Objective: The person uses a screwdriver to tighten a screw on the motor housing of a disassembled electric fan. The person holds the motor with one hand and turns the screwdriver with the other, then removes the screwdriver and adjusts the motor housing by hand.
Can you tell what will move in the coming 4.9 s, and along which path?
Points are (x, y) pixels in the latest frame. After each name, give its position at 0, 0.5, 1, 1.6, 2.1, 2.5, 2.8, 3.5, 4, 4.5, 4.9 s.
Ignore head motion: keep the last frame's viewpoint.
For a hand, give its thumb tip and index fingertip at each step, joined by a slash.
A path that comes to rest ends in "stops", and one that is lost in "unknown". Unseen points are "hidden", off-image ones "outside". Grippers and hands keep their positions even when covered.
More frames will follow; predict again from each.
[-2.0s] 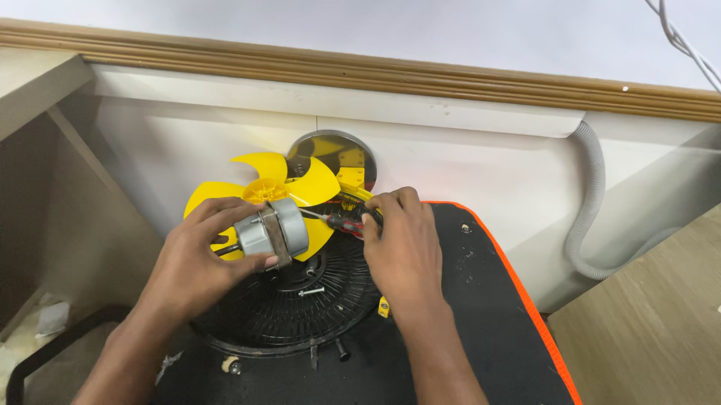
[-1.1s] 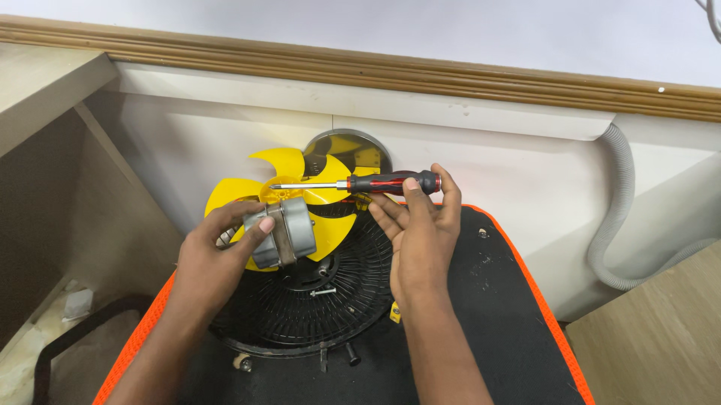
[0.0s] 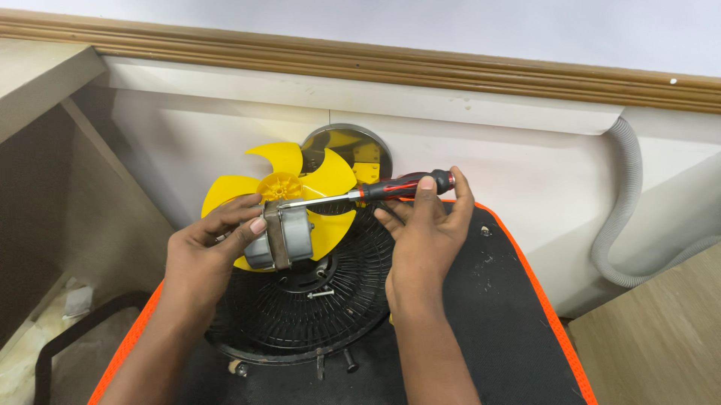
left hand: (260, 225)/(261, 214) (257, 228)/(257, 214) (256, 227)/(257, 216) (259, 236)/(265, 226) (261, 235)/(263, 230) (255, 227)/(256, 225) (255, 228)/(257, 226) (248, 221)/(249, 214) stops
right hand: (427, 181)/(450, 170) (426, 187)/(443, 179) (418, 182)/(439, 177) (424, 187)/(442, 176) (428, 189)/(443, 171) (425, 183)/(442, 166) (420, 183)/(442, 164) (419, 188)/(436, 170) (417, 186)/(433, 171) stops

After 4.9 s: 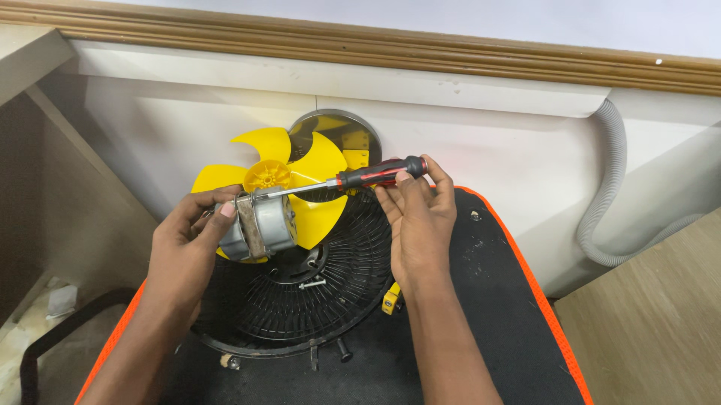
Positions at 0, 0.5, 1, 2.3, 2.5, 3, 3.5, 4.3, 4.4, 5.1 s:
right hand: (404, 170)/(419, 155) (406, 168)/(425, 148) (410, 166)/(425, 148) (394, 169)/(415, 148) (382, 174)/(418, 151) (392, 170)/(410, 153) (396, 173)/(415, 151) stops

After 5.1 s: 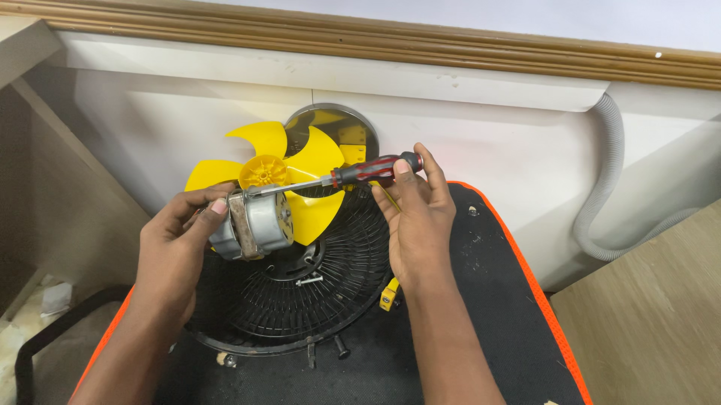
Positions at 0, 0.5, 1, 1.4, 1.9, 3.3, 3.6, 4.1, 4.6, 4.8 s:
right hand: (400, 167)/(412, 147) (405, 166)/(417, 151) (399, 179)/(425, 157) (399, 171)/(415, 146) (401, 178)/(422, 159) (399, 177)/(416, 155) (397, 168)/(409, 146) (402, 168)/(412, 149) (400, 164)/(416, 142) (404, 167)/(414, 150)

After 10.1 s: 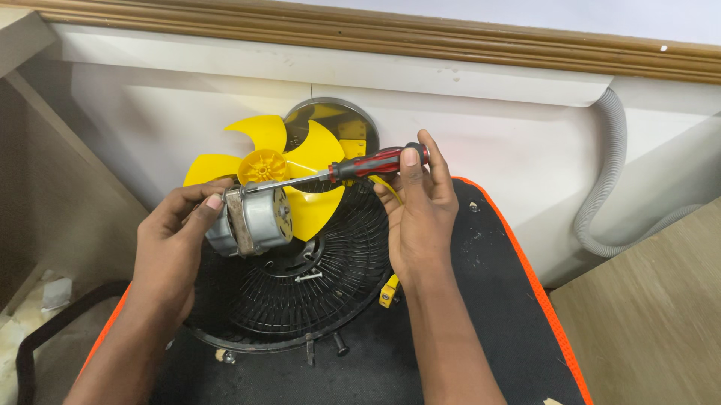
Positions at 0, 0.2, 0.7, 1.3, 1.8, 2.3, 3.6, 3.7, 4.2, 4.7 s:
right hand: (408, 155)/(417, 134) (408, 158)/(417, 139) (405, 156)/(417, 137) (404, 158)/(415, 137) (397, 159)/(416, 132) (397, 161)/(416, 135) (401, 160)/(419, 135) (398, 160)/(419, 134) (398, 169)/(415, 149) (391, 176)/(431, 145)

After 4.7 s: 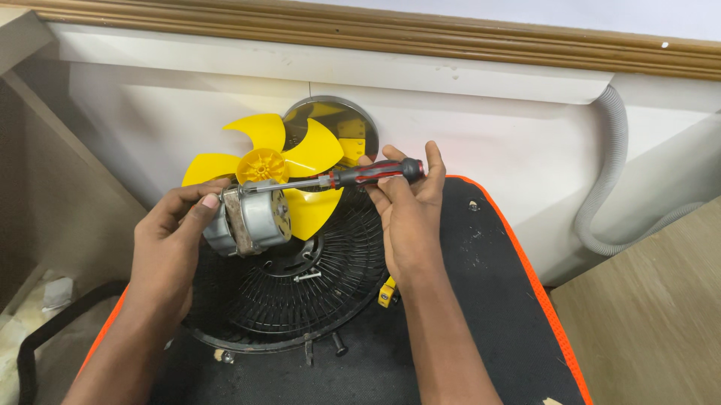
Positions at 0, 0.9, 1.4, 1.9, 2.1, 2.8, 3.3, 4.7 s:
red and black screwdriver: (339, 179) (346, 223) (371, 184) (357, 179) (352, 177) (348, 179) (347, 180) (342, 171)
right hand: (390, 175)/(429, 145) (350, 189)/(381, 149) (405, 156)/(445, 143) (392, 165)/(432, 162) (391, 162)/(427, 158) (386, 163)/(422, 160) (384, 166)/(421, 163) (408, 160)/(417, 144)

